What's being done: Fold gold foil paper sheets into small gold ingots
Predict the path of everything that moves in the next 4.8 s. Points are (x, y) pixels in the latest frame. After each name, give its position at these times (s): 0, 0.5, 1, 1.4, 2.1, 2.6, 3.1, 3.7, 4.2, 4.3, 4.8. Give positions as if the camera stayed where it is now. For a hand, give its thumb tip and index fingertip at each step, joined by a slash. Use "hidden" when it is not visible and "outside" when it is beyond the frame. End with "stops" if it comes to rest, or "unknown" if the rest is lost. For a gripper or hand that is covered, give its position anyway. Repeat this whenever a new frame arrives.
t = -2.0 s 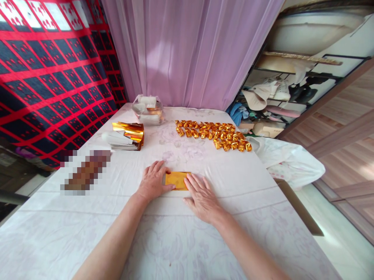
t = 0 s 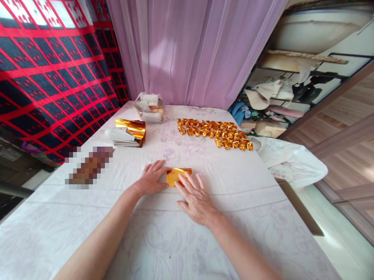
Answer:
left hand: (166, 185)/(171, 171) (165, 185)/(170, 171) (181, 203)/(183, 188) (169, 191)/(171, 190) (172, 184)/(176, 175) (171, 184)/(175, 174) (171, 184)/(176, 174) (172, 185)/(176, 174) (169, 184)/(177, 174) stops
right hand: (178, 202)/(175, 183) (190, 204)/(186, 187) (189, 204)/(186, 186) (189, 203)/(185, 187) (183, 191)/(181, 178) (191, 194)/(190, 177) (187, 202)/(183, 185) (178, 191)/(178, 174) (190, 191)/(190, 174) (185, 196)/(184, 177) (191, 200)/(188, 184)

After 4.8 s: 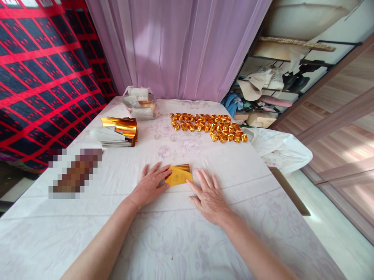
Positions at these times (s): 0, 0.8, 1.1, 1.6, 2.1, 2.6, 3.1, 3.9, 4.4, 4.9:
left hand: (165, 185)/(173, 173) (169, 185)/(171, 176) (170, 182)/(171, 176) (172, 188)/(171, 176) (172, 181)/(172, 183) (169, 181)/(169, 183) stops
right hand: (189, 198)/(185, 181) (180, 189)/(175, 186) (179, 188)/(176, 184) (179, 183)/(177, 183) (186, 181)/(181, 178) (191, 178)/(191, 180) (193, 176)/(194, 180) stops

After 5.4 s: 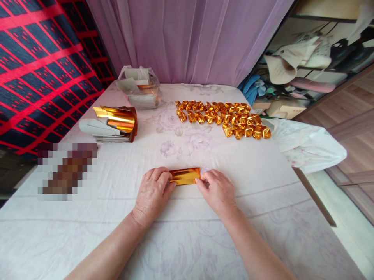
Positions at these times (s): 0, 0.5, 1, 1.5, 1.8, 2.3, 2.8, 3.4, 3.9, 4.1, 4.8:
left hand: (173, 181)/(171, 179) (191, 205)/(192, 188) (192, 208)/(191, 187) (192, 207)/(191, 188) (192, 206)/(191, 188) (190, 205)/(192, 186) (189, 204)/(192, 185) (190, 200)/(194, 184) (191, 199)/(192, 184) (187, 200)/(189, 185) (171, 203)/(175, 188)
right hand: (199, 178)/(203, 183) (199, 178)/(202, 183) (199, 177)/(202, 182) (200, 177)/(202, 181) (201, 177)/(202, 178) (194, 178)/(200, 178) (205, 176)/(201, 176) (197, 189)/(194, 176) stops

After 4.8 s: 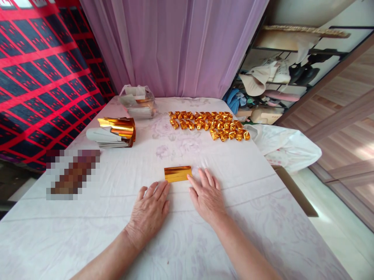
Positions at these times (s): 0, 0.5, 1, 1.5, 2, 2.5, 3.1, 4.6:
left hand: (166, 198)/(169, 185) (169, 197)/(171, 183) (169, 197)/(173, 184) (172, 196)/(175, 183) (169, 196)/(172, 184) (162, 194)/(164, 183) (171, 189)/(173, 180) (169, 189)/(173, 180)
right hand: (190, 188)/(188, 176) (176, 194)/(174, 179) (194, 189)/(191, 180) (181, 196)/(178, 182) (181, 195)/(178, 182) (181, 194)/(178, 182) (189, 193)/(187, 180) (195, 175)/(193, 170)

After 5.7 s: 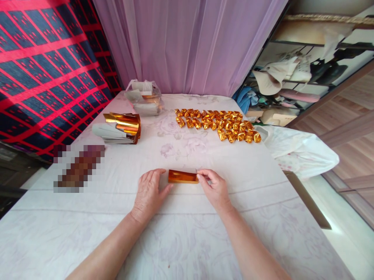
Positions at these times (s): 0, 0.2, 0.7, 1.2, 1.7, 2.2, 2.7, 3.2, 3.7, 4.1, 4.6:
gold foil paper sheet: (183, 177) (182, 174) (181, 175) (181, 177) (180, 177) (183, 189) (187, 183) (186, 182) (185, 182) (186, 182) (185, 178)
left hand: (168, 182)/(166, 173) (167, 182)/(166, 176) (162, 183)/(166, 179) (164, 183)/(170, 181) (163, 179)/(164, 176) (168, 182)/(167, 172) (179, 195)/(182, 183) (183, 201)/(184, 184) (182, 200)/(184, 183) (181, 198)/(184, 185) (178, 192)/(183, 187)
right hand: (200, 175)/(197, 175) (200, 176)/(197, 176) (202, 180)/(198, 180) (202, 183)/(197, 181) (199, 183)/(196, 171) (196, 181)/(196, 186) (198, 177)/(198, 180) (200, 176)/(200, 172) (194, 184)/(189, 181) (191, 197)/(188, 183) (196, 191)/(192, 188)

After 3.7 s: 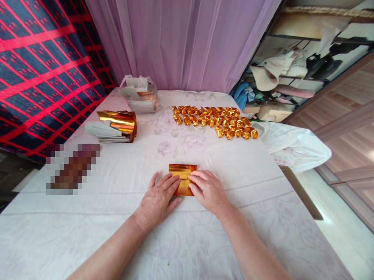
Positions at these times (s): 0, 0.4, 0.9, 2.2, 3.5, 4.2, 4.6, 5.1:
gold foil paper sheet: (183, 180) (183, 180) (183, 176) (183, 172) stops
left hand: (180, 198)/(182, 181) (179, 196)/(182, 183) (176, 191)/(181, 185) (189, 208)/(190, 189) (188, 207)/(189, 188) stops
right hand: (192, 182)/(187, 178) (189, 195)/(186, 181) (194, 188)/(190, 186) (194, 175)/(197, 182) (195, 175)/(198, 179) (196, 174)/(199, 179) (197, 174)/(198, 175) (196, 175)/(195, 176)

